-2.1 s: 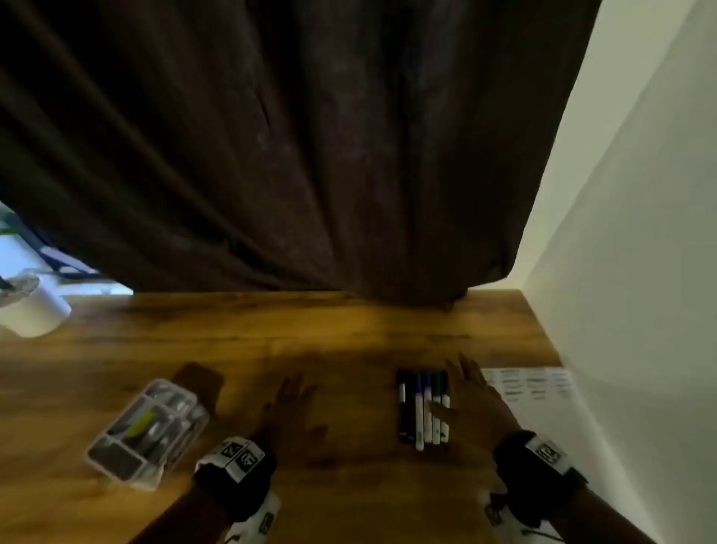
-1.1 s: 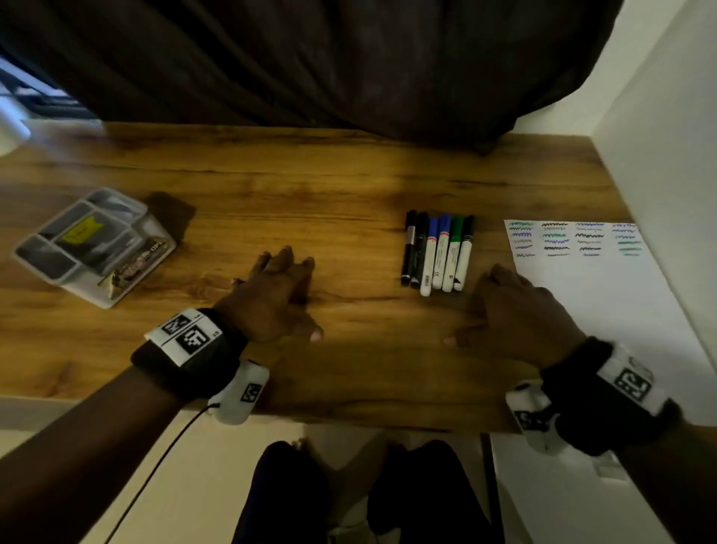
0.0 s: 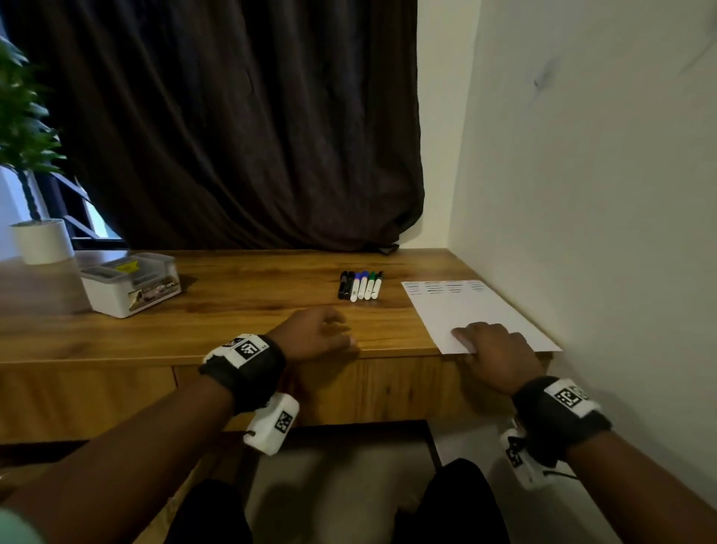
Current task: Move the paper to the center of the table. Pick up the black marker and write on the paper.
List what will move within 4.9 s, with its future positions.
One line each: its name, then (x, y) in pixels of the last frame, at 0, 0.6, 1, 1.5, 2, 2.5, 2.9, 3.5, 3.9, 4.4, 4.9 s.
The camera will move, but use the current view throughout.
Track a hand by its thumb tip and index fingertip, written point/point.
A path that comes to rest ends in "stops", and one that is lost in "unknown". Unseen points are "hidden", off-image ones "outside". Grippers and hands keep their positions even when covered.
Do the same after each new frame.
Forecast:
white paper sheet with scribbles: (470, 311) (417, 291) (265, 254) (274, 330) (311, 321) stops
black marker with silver label: (343, 285) (343, 285) (343, 285) (343, 285) (343, 285) (340, 265) (338, 247) (299, 212) (281, 212) (275, 223) (307, 240)
left hand: (357, 341)/(347, 320) (386, 247)/(395, 269) (232, 252)/(248, 263) (234, 330)/(230, 318) (239, 336)/(238, 320) (258, 331)/(256, 318) (277, 298)/(272, 293) (281, 220)/(292, 230) (265, 220)/(272, 232) (259, 230)/(267, 239) (259, 259)/(266, 253)
right hand: (458, 352)/(455, 329) (440, 324)/(435, 315) (330, 296)/(313, 289) (334, 336)/(303, 329) (330, 274)/(342, 271) (337, 293)/(346, 280) (338, 247)/(351, 252) (296, 209)/(294, 206) (275, 210)/(273, 210) (262, 223)/(260, 228) (296, 230)/(293, 241)

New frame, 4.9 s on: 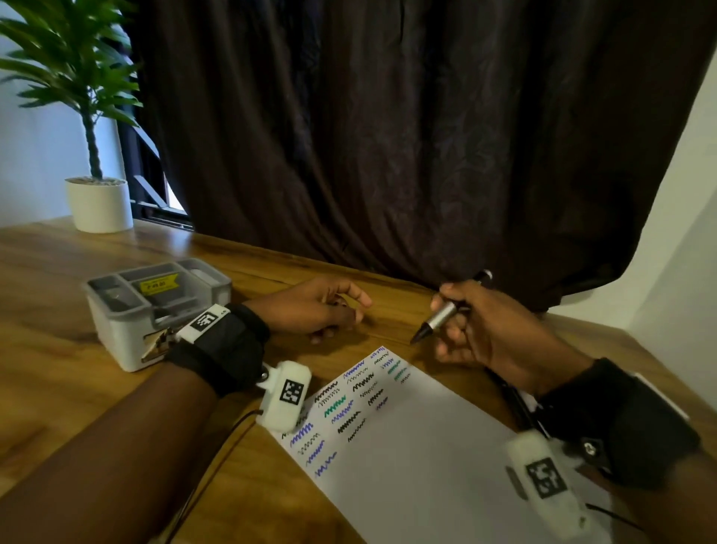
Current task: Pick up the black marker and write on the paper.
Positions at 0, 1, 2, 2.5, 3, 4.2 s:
black marker with silver label: (451, 307) (369, 406) (368, 432) (369, 430) (372, 426) (387, 405)
left hand: (359, 316)/(370, 304) (346, 348)/(361, 347) stops
right hand: (438, 287)/(432, 309) (353, 419)/(349, 409) (358, 447)/(351, 435) (362, 434)/(354, 427) (361, 431)/(357, 428) (372, 404)/(370, 405)

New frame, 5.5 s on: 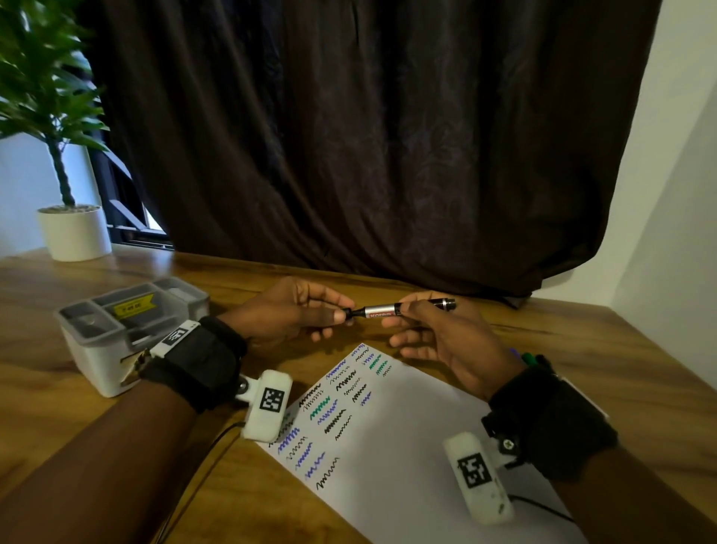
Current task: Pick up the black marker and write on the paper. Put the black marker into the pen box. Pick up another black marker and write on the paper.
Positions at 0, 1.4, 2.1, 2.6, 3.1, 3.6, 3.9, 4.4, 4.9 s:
black marker with silver label: (398, 308) (371, 309) (52, 250) (83, 298) (229, 292) stops
all-black marker: (482, 360) (482, 360) (482, 360) (482, 360) (482, 360) (482, 360) (482, 360) (482, 360) (490, 380)
grey and white pen box: (129, 333) (129, 333) (129, 333) (129, 333) (163, 337) (287, 320) (291, 324) (276, 316) (276, 316)
left hand: (340, 318)/(352, 304) (345, 293)/(346, 277) (17, 200)/(32, 191) (80, 277)/(89, 261) (151, 353)/(112, 287) (279, 337)/(258, 285) (304, 312)/(270, 268) (361, 426)/(355, 355) outside/(385, 490)
right hand: (403, 300)/(394, 306) (396, 297)/(388, 322) (384, 365)/(382, 379) (382, 362)/(381, 375) (384, 362)/(382, 378) (386, 363)/(383, 376) (405, 336)/(400, 352) (525, 335)/(523, 350) (501, 406)/(513, 376)

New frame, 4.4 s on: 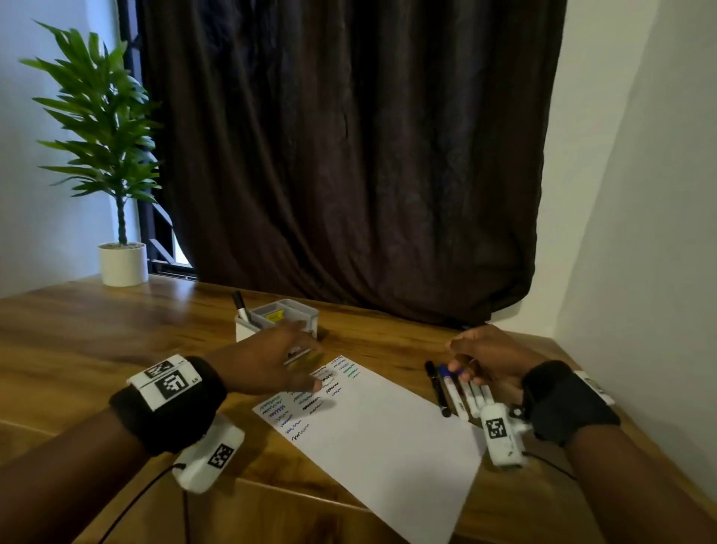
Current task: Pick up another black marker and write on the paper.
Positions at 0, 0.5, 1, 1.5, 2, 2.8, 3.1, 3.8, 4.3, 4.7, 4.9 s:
all-black marker: (437, 388) (438, 389) (438, 362) (395, 312) (395, 325) (392, 325) (393, 326) (387, 329) (384, 331) (390, 332) (380, 330)
left hand: (322, 386)/(325, 349) (334, 467)/(337, 433) (382, 410)/(382, 389) (376, 316)/(381, 331) (371, 330)/(374, 344) (362, 319)/(369, 330) (363, 324)/(363, 341) (356, 310)/(363, 341) (357, 306)/(352, 347) (360, 313)/(364, 344) (361, 314)/(364, 341)
right hand: (448, 344)/(449, 356) (431, 396)/(444, 376) (453, 339)/(451, 344) (402, 308)/(398, 306) (381, 326)/(375, 323) (392, 319)/(387, 326) (392, 317)/(390, 327) (391, 330)/(390, 329) (388, 338)/(384, 328) (393, 340)/(390, 329) (383, 325)/(385, 338)

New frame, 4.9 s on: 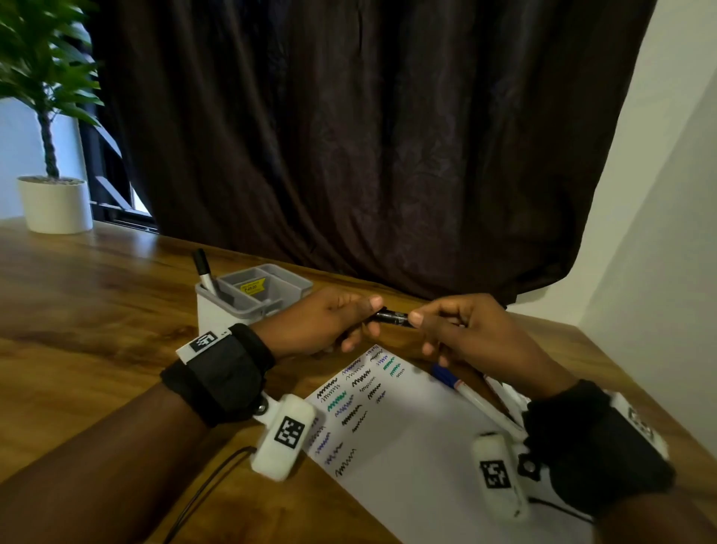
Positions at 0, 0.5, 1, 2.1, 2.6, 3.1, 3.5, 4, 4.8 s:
all-black marker: (403, 319) (387, 301) (374, 300) (412, 340) (396, 379) (394, 382) (395, 381) (401, 376) (406, 370)
left hand: (377, 294)/(379, 331) (373, 277)/(371, 324) (373, 280)/(362, 323) (358, 315)/(341, 349) (357, 315)/(339, 350) (358, 315)/(340, 350) (357, 315)/(341, 351) (356, 315)/(340, 351) (357, 317)/(345, 354)
right hand: (410, 312)/(411, 331) (377, 306)/(386, 316) (365, 304)/(369, 321) (394, 344)/(377, 363) (383, 395)/(372, 393) (381, 400)/(366, 390) (382, 398)/(366, 386) (387, 393)/(374, 387) (391, 385)/(387, 389)

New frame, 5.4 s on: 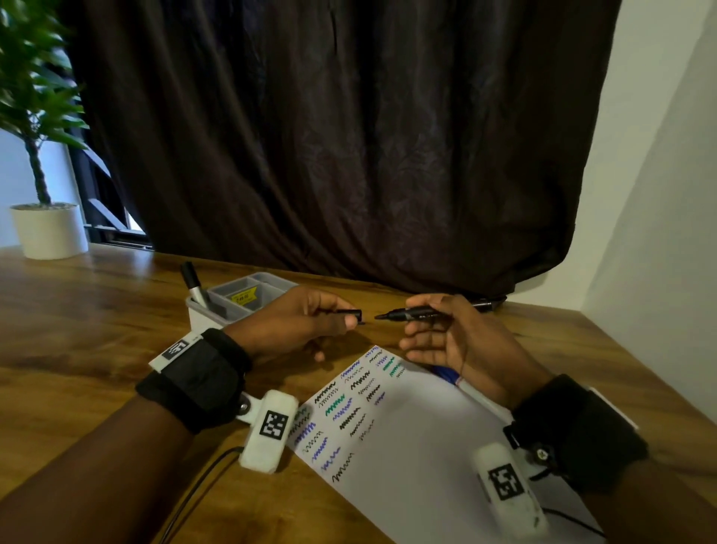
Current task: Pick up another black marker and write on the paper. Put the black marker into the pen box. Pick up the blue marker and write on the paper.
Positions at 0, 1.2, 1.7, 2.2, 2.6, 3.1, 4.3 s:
all-black marker: (431, 312) (389, 316) (256, 242) (205, 283) stops
white marker with blue cap: (468, 390) (468, 390) (468, 390) (468, 390) (468, 390) (468, 390) (455, 356)
left hand: (354, 321)/(363, 319) (357, 316)/(364, 316) (220, 226)/(226, 222) (195, 261)/(188, 259) (198, 264)/(187, 255) (372, 280)/(375, 278) (378, 308)/(382, 326)
right hand: (430, 298)/(405, 305) (406, 314)/(398, 318) (402, 336)/(395, 327) (416, 344)/(401, 333) (416, 333)/(409, 331) (460, 306)/(448, 312) (457, 360)/(437, 355)

